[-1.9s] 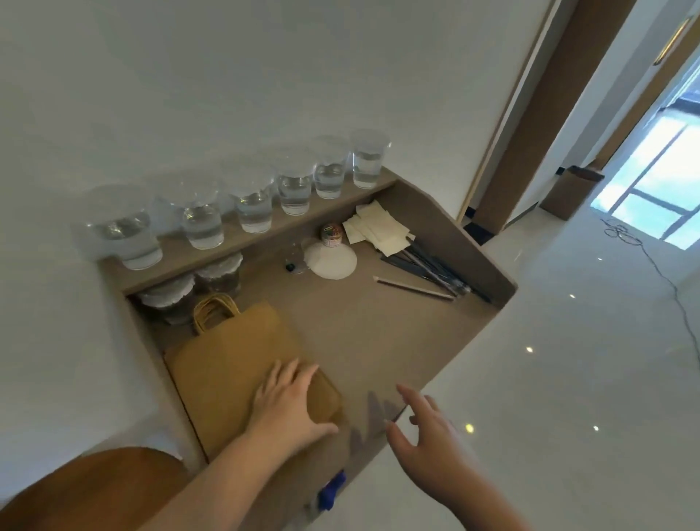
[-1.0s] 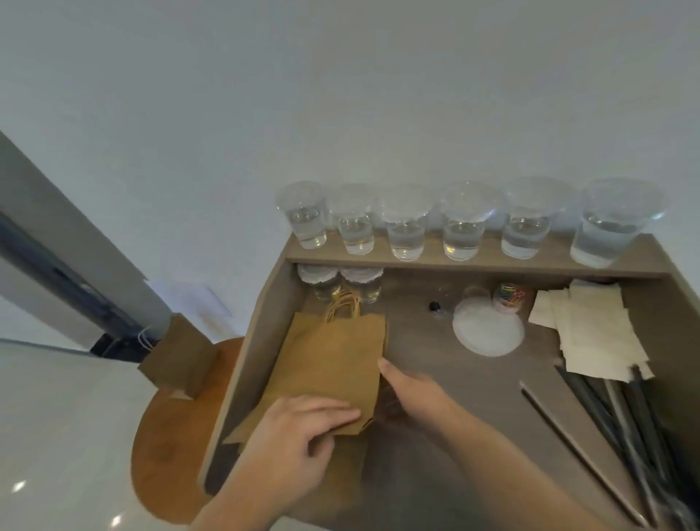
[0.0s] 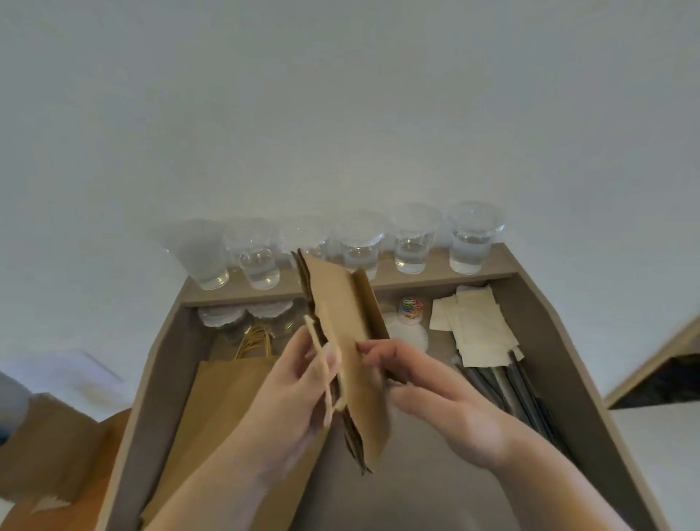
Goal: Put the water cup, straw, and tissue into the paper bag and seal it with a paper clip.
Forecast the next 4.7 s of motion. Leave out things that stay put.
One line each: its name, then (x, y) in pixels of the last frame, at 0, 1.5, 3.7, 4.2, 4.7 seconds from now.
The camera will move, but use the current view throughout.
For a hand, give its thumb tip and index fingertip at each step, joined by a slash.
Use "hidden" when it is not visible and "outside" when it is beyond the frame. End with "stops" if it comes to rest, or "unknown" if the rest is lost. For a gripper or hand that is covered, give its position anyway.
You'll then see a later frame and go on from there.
brown paper bag: (345, 356) (424, 398) hidden (215, 370) (430, 407)
lidded plastic water cup: (272, 316) (272, 316) hidden (382, 323) (440, 246)
left hand: (343, 345)/(347, 331) (365, 373)/(381, 342) unknown
right hand: (388, 396)/(362, 370) (421, 358)/(412, 338) unknown

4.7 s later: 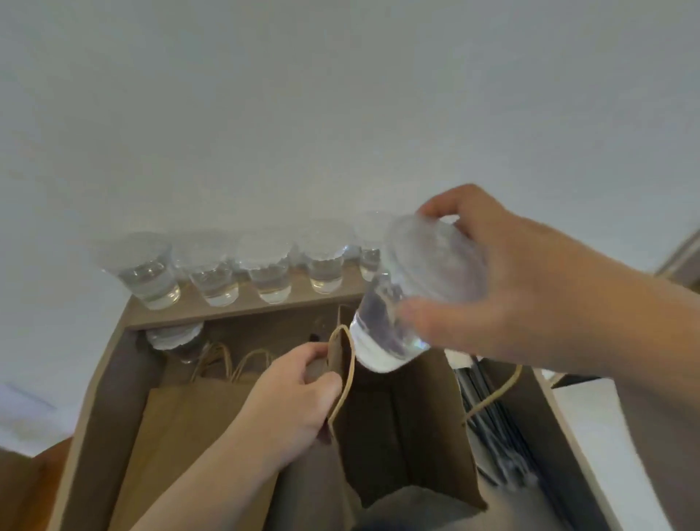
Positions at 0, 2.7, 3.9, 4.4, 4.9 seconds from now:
brown paper bag: (402, 432) (378, 418) (390, 417) (375, 429) (389, 430)
lidded plastic water cup: (413, 290) (381, 426) (381, 426) hidden hidden
white tissue: (442, 322) (442, 322) hidden (382, 440) (386, 421)
left hand: (338, 375)/(344, 353) (316, 395)/(325, 358) (325, 385)/(328, 356) (328, 388)/(328, 359) (332, 385)/(350, 343)
right hand: (384, 306)/(407, 197) (568, 243)/(553, 225) unknown

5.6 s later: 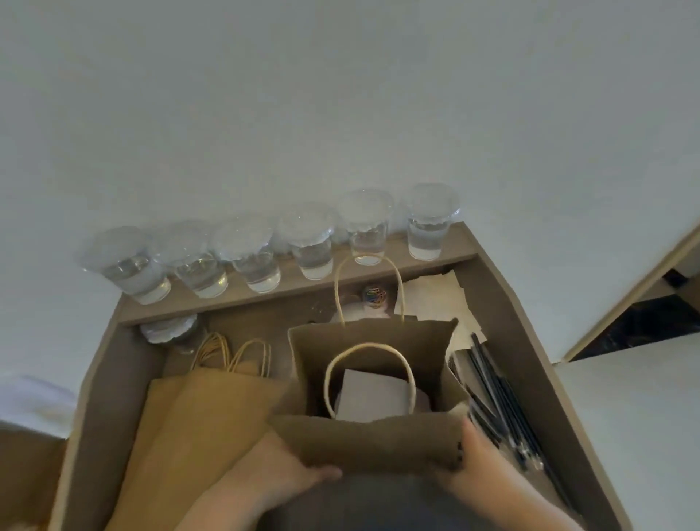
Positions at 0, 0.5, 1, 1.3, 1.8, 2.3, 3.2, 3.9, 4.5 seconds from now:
brown paper bag: (372, 403) (373, 417) (383, 415) (378, 434) (360, 432) (363, 433) (357, 446) stops
left hand: (346, 473)/(341, 430) (331, 448)/(333, 419) (340, 403)/(332, 378) (312, 403)/(312, 390) (283, 396)/(295, 391) (293, 425)/(289, 398) (280, 422)/(282, 388) (305, 334)/(308, 332) (265, 434)/(286, 353)
right hand: (427, 476)/(427, 431) (448, 431)/(423, 387) (411, 407)/(410, 379) (398, 403)/(395, 398) (425, 334)/(397, 368) (377, 299)/(374, 298) (378, 306)/(377, 309) (302, 349)/(305, 335) (337, 336)/(335, 338)

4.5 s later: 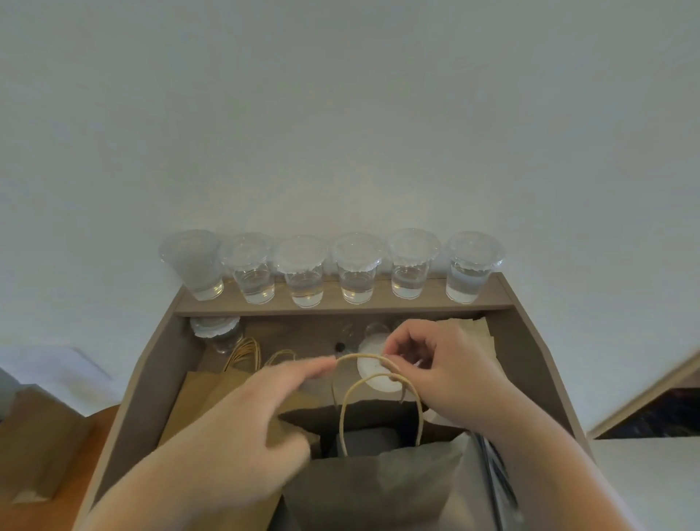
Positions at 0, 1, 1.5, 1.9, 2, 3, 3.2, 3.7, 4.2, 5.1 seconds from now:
brown paper bag: (372, 476) (371, 481) (371, 485) (373, 485) (371, 486) (368, 482) (366, 477) (410, 471) outside hidden
white paper clip: hidden (365, 422) (364, 424) (367, 424) (370, 426) (364, 428) (362, 428) (417, 426) outside hidden
left hand: (310, 433)/(338, 362) (373, 425)/(363, 426) (368, 428)/(369, 426) (368, 432)/(367, 430) (368, 430)/(363, 431) (353, 436)/(353, 418) (323, 437)/(337, 418) (371, 432)/(373, 413) outside unknown
right hand: (382, 357)/(382, 358) (372, 419)/(373, 422) (367, 422)/(367, 410) (368, 420)/(369, 411) (372, 417)/(374, 414) (365, 411)/(373, 421) (423, 411)/(398, 390) (457, 436)/(449, 441) outside unknown

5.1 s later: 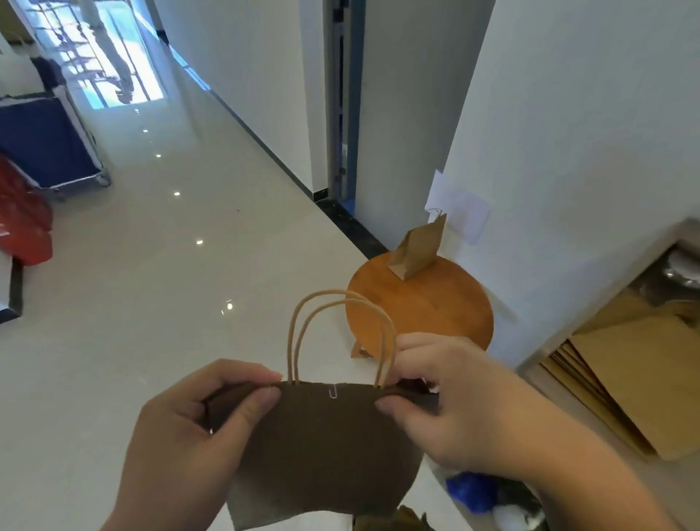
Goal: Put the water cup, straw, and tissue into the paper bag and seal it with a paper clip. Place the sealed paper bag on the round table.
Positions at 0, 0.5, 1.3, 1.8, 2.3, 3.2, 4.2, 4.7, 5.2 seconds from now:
brown paper bag: (326, 449) (310, 293) (388, 240) (439, 251) (439, 257) stops
white paper clip: (334, 391) (331, 235) hidden hidden hidden hidden hidden hidden hidden
brown paper bag: (651, 378) (651, 378) (651, 378) (651, 378) (651, 378) (651, 378) (651, 378) (660, 373) (665, 367)
left hand: (275, 396)/(279, 378) (298, 221)/(303, 209) (366, 151)/(376, 129) (385, 139)/(396, 131) (403, 144)/(411, 139) (387, 165)/(414, 140) (522, 381)/(580, 359) (634, 433)/(692, 400) (670, 412)/(676, 402)
right hand: (374, 406)/(381, 413) (332, 234)/(344, 250) (400, 196)/(394, 195) (445, 223)/(442, 226) (444, 233)/(438, 242) (418, 230)/(453, 246) (550, 518)/outside outside outside

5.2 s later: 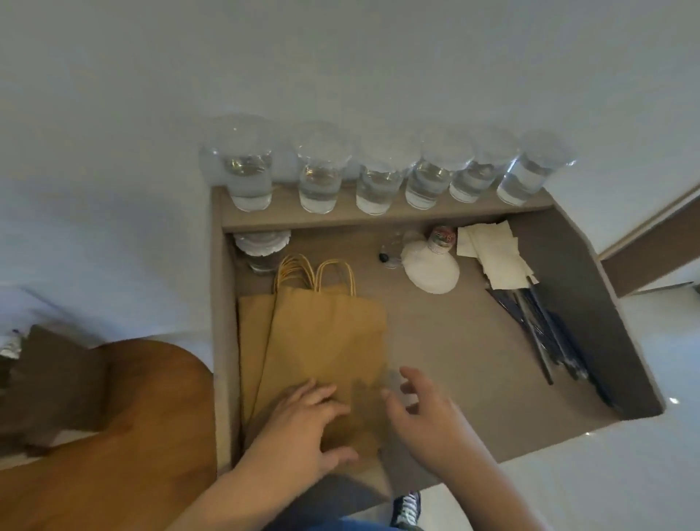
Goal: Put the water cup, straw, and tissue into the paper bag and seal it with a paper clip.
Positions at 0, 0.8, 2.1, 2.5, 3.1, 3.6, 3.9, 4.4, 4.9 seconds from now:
brown paper bag: (325, 367) (400, 347) (528, 329) (590, 344) (322, 389) (308, 405) (327, 355) (363, 328) (482, 323)
lidded plastic water cup: (262, 249) (262, 249) (262, 249) (262, 249) (262, 249) (270, 246) (311, 239) (410, 258) outside
left hand: (361, 443)/(355, 398) (442, 376)/(415, 351) (441, 296)/(462, 256) (539, 330)/(599, 298) (261, 448)/(261, 390) (220, 474)/(186, 418) (245, 398)/(238, 357) (280, 309)/(287, 283) (415, 265)/(429, 263)
right hand: (380, 388)/(396, 365) (429, 313)/(423, 323) (614, 348)/(603, 322) (649, 296)/(619, 280) (361, 291)/(348, 281) (251, 260)/(266, 240) (293, 251)/(307, 233) (392, 275)/(413, 229) outside

